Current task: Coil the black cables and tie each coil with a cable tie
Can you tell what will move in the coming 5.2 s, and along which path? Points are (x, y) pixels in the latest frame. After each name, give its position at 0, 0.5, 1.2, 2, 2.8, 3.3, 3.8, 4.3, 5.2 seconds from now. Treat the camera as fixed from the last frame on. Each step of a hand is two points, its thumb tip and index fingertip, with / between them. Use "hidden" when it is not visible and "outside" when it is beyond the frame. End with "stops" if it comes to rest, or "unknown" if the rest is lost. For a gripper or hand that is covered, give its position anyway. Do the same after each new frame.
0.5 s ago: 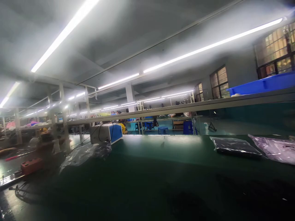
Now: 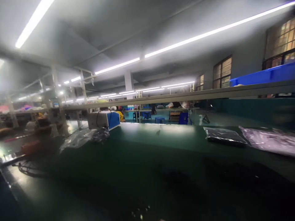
black cable: hidden outside outside outside (193, 218) (187, 213) outside outside outside
small black cable tie: hidden hidden hidden hidden hidden (176, 207) (172, 220) outside hidden

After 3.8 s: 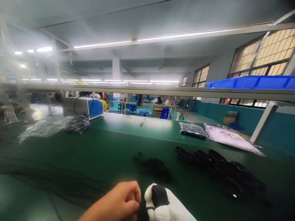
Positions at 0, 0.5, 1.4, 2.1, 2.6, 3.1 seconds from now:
black cable: (159, 198) (155, 202) (155, 210) (150, 207) (144, 202) (143, 196)
small black cable tie: (146, 199) (141, 213) hidden hidden hidden hidden
left hand: (139, 214)/(140, 212) outside/(141, 195) unknown
right hand: (153, 216)/(147, 200) (151, 207)/(141, 191) outside/(142, 203) (154, 194)/(140, 197) (149, 190)/(137, 198) (139, 206)/(138, 185)

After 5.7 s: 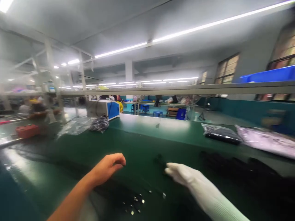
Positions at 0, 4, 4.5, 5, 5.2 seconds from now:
black cable: hidden (195, 209) outside (191, 207) (191, 206)
left hand: (123, 164)/(125, 166) (156, 207)/(159, 215) outside/(169, 220) (158, 204)/(163, 208) (164, 215)/(168, 220)
right hand: (176, 170)/(168, 169) (196, 188)/(186, 185) unknown

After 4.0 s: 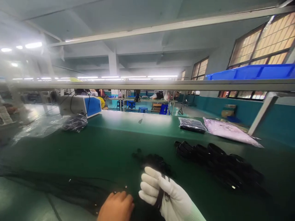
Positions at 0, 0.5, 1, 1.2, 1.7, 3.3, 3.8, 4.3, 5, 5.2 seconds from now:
black cable: (160, 195) (142, 215) (157, 194) (157, 193) (147, 205) hidden (152, 218) (146, 211) (144, 214) (145, 214)
left hand: (128, 201)/(130, 207) (138, 219)/(134, 212) (129, 197)/(135, 200) (134, 207)/(138, 211) (142, 205)/(136, 200) unknown

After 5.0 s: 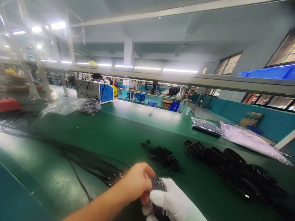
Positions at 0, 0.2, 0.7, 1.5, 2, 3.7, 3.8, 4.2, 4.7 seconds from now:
black cable: (159, 196) (158, 197) (160, 192) (153, 195) (183, 172) (173, 178) (165, 179) (157, 186) (158, 184)
small black cable tie: hidden hidden hidden hidden hidden (161, 173) (161, 177) (159, 195) (159, 189)
left hand: (152, 189)/(155, 178) (153, 186)/(153, 177) (149, 214)/(151, 209) (143, 184)/(147, 186) (139, 167)/(139, 171) (153, 195)/(162, 181) (155, 197)/(165, 171) (154, 202)/(156, 187) (152, 186)/(154, 190)
right hand: (150, 194)/(145, 200) (152, 191)/(145, 194) (156, 180)/(154, 193) (147, 200)/(141, 197) (178, 164)/(171, 162) (167, 187)/(159, 166) (158, 190)/(153, 166) (153, 192)/(150, 172) unknown

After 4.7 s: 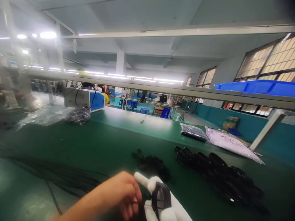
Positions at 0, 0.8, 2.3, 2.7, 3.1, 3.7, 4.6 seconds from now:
black cable: (146, 198) (147, 194) (142, 193) (140, 191) (144, 200) (140, 199) (139, 195)
small black cable tie: (147, 204) (146, 193) hidden hidden (144, 194) hidden hidden
left hand: (140, 202)/(141, 205) (140, 182)/(148, 175) (131, 190)/(143, 183) (133, 183)/(144, 182) (136, 194)/(145, 178) (139, 181)/(143, 183) (139, 179)/(140, 182)

